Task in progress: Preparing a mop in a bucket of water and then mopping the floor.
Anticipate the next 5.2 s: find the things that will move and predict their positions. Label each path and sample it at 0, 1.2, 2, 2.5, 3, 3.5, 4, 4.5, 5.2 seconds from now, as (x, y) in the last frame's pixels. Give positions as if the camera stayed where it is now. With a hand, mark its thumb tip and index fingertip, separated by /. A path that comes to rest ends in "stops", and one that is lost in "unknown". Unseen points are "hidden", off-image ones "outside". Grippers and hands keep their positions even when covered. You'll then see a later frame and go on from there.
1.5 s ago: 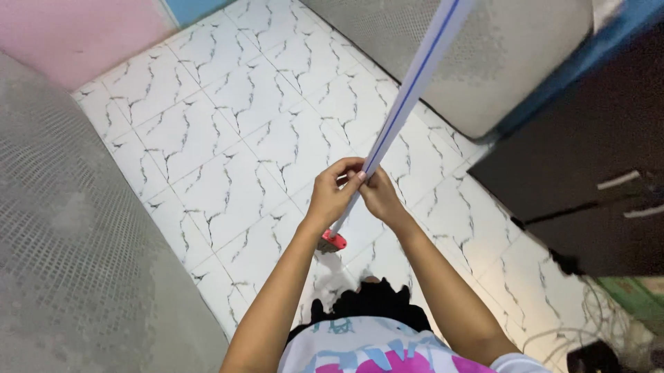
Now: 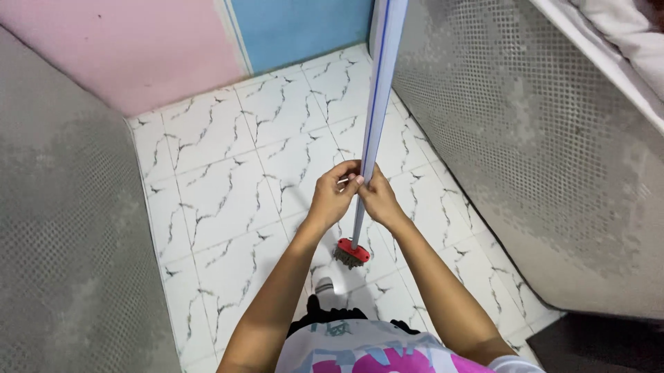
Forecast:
string mop with pale blue handle and red clamp: (366, 174) (323, 16) outside outside outside outside outside outside outside
left hand: (361, 178)/(361, 165) (329, 4)/outside outside outside outside outside outside outside outside
right hand: (353, 178)/(356, 165) (325, 45)/(317, 35) outside (282, 2)/(281, 2) (296, 2)/outside outside (271, 2)/(276, 1) outside outside

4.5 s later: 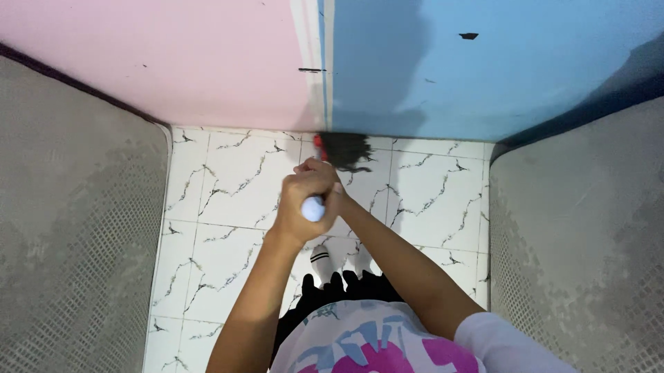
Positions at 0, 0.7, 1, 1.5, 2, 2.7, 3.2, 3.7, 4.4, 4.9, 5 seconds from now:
string mop with pale blue handle and red clamp: (319, 168) (343, 172) (397, 179) (457, 188) (379, 173) (362, 186) (442, 197) (456, 197) (355, 197) (371, 203) (383, 207)
left hand: (335, 189)/(323, 201) (359, 193)/(344, 202) (387, 197)/(384, 198) (439, 228)/(431, 222) (397, 179)/(384, 192) (425, 212)/(403, 216) (446, 218)/(429, 219) (454, 226)/(437, 226) (431, 214)/(417, 220) (425, 224)/(402, 225) (428, 225)/(408, 227)
right hand: (303, 176)/(309, 178) (324, 181)/(330, 176) (369, 182)/(376, 181) (421, 194)/(431, 199) (350, 180)/(350, 179) (351, 189)/(349, 192) (411, 201)/(416, 194) (420, 195)/(428, 202) (341, 194)/(343, 200) (360, 200)/(354, 198) (364, 205)/(361, 194)

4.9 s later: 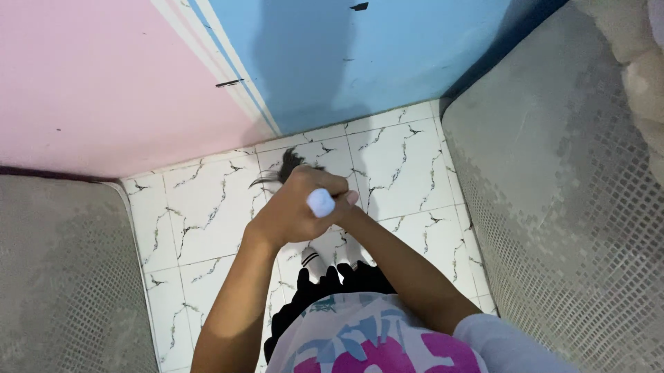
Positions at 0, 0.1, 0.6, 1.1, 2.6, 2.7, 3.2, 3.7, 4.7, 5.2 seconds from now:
string mop with pale blue handle and red clamp: (309, 194) (322, 194) (407, 189) (334, 218) (433, 252) (432, 254) (350, 313) (311, 347) (436, 292) (376, 336)
left hand: (351, 199)/(333, 207) (353, 200)/(339, 207) (389, 222)/(376, 225) (331, 243)/(328, 244) (444, 318)/(435, 314) (435, 327)/(426, 319) (360, 372)/(357, 369) outside (428, 350)/(422, 345) outside
right hand: (306, 194)/(301, 194) (311, 197)/(306, 188) (379, 196)/(388, 197) (314, 220)/(313, 212) (406, 246)/(410, 246) (403, 250)/(411, 250) (328, 284)/(321, 290) (319, 308)/(313, 303) (405, 287)/(407, 276) (349, 308)/(348, 303)

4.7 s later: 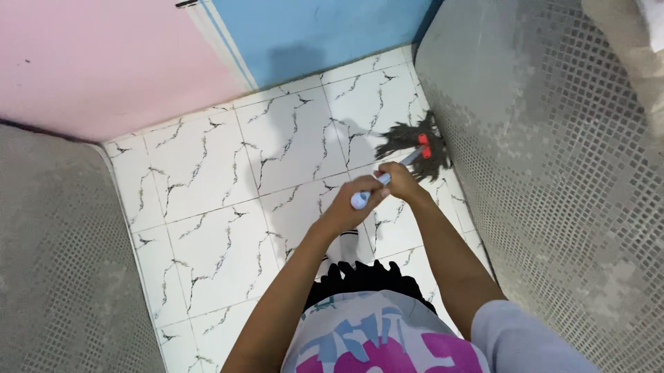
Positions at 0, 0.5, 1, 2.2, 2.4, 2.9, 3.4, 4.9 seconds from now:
string mop with pale blue handle and red clamp: (399, 168) (339, 197) (268, 237) (450, 225) (441, 229) (342, 302) (317, 332) (378, 322)
left hand: (386, 193)/(381, 195) (318, 204)/(310, 219) (341, 238)/(331, 245) (456, 265)/(448, 265) (434, 276)/(430, 276) (371, 339)/(363, 356) (401, 354)/(390, 358) outside/(394, 372)
right hand: (377, 186)/(378, 177) (320, 199)/(319, 195) (280, 235)/(277, 230) (417, 226)/(419, 221) (402, 228)/(413, 231) (319, 292)/(316, 289) (322, 313)/(316, 309) (347, 302)/(345, 296)

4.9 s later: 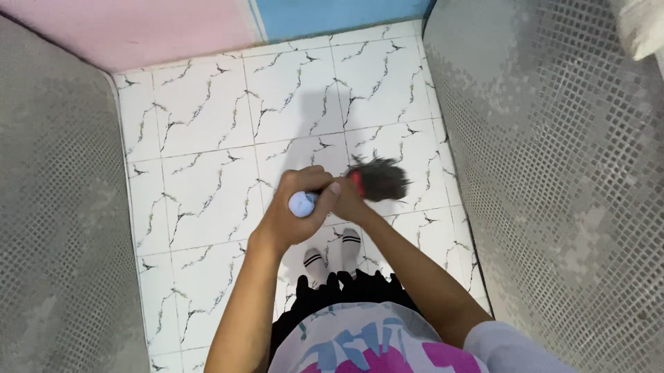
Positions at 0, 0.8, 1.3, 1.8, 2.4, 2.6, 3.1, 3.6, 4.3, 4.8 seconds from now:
string mop with pale blue handle and red clamp: (337, 191) (298, 205) (393, 202) (370, 212) (275, 255) (289, 268) (401, 315) (435, 288) (320, 360) outside
left hand: (335, 190)/(337, 195) (355, 218)/(338, 221) (382, 219)/(377, 221) (344, 231)/(344, 229) (348, 257)/(335, 263) (379, 280)/(361, 283) (459, 369)/(442, 369) (423, 347)/(419, 341) outside outside
right hand: (315, 195)/(314, 192) (290, 208)/(294, 202) (370, 207)/(370, 198) (347, 215)/(351, 213) (280, 241)/(278, 243) (305, 251)/(298, 249) (379, 307)/(379, 301) (404, 275)/(412, 278) (303, 331)/(304, 330) (315, 350)/(315, 345)

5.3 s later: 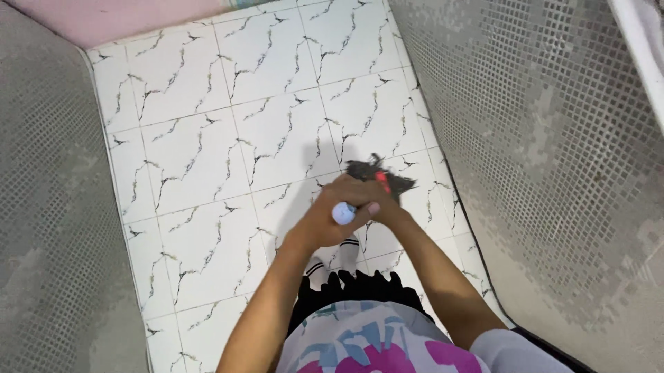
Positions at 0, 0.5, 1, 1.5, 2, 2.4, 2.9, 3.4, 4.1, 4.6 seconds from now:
string mop with pale blue handle and red clamp: (364, 195) (395, 190) (307, 215) (269, 243) (359, 257) (440, 248) (397, 295) (319, 349) (384, 334) (437, 294)
left hand: (375, 211)/(368, 213) (372, 216)/(368, 218) (313, 218)/(304, 235) (348, 253)/(332, 259) (414, 291)/(399, 294) (440, 291)/(433, 290) (412, 347)/(399, 358) outside outside (428, 352)/(424, 346)
right hand: (346, 206)/(338, 197) (369, 197)/(377, 200) (285, 219)/(281, 218) (282, 233)/(280, 238) (351, 255)/(348, 245) (410, 250)/(413, 246) (368, 289)/(369, 284) (308, 335)/(326, 333) (359, 310)/(365, 304) (406, 284)/(412, 283)

